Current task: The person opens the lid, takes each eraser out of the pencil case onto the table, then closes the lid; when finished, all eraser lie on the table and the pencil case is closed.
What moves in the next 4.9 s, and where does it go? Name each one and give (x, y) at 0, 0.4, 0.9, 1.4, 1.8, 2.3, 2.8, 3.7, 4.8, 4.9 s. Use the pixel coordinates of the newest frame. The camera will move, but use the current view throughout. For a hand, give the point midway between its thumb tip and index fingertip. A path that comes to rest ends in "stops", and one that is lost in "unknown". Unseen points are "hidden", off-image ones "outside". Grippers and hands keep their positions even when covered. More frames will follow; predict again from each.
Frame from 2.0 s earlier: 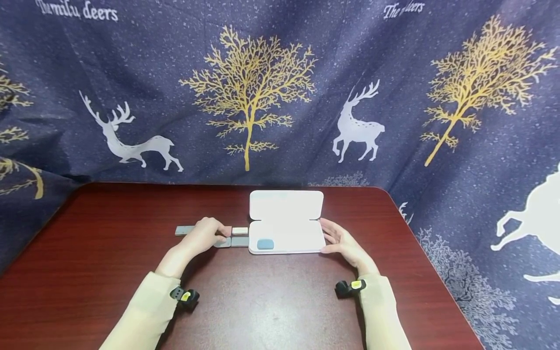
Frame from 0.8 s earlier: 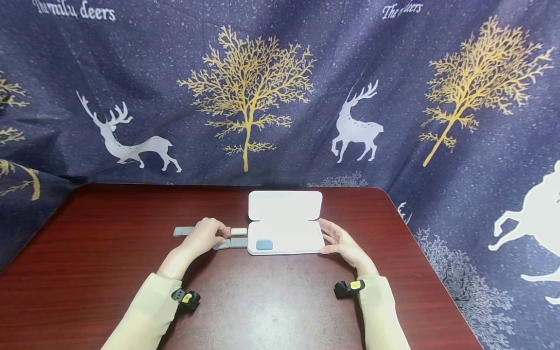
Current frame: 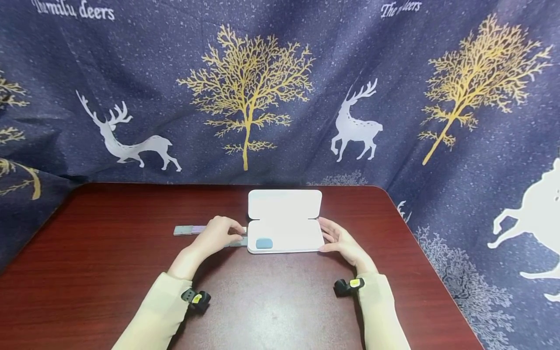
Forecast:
left hand: (241, 236) (254, 241) (262, 244) (262, 244) (264, 244) stops

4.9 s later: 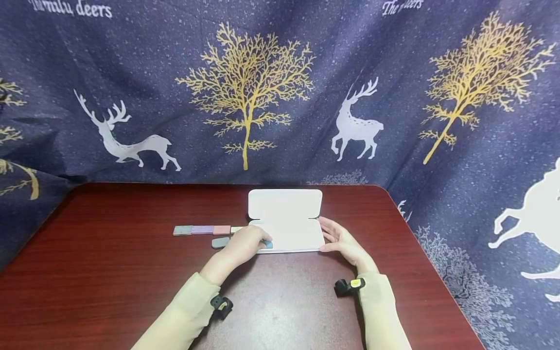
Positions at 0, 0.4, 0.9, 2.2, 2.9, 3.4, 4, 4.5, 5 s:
blue oval eraser: (266, 244) (266, 244) (266, 244) (241, 233) (211, 236) (202, 242) stops
left hand: (267, 245) (267, 245) (267, 244) (242, 231) (211, 232) (204, 240) stops

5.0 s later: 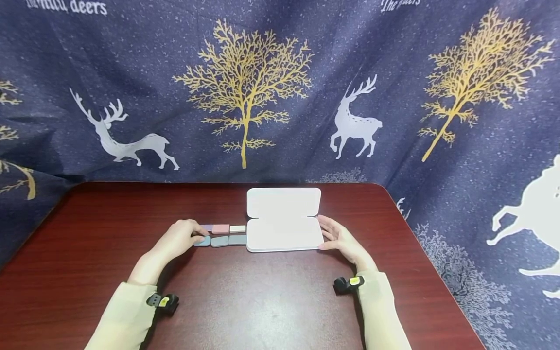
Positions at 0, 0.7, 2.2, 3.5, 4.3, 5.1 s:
left hand: (203, 238) (203, 239) (233, 198) (250, 195) (255, 213) (253, 227)

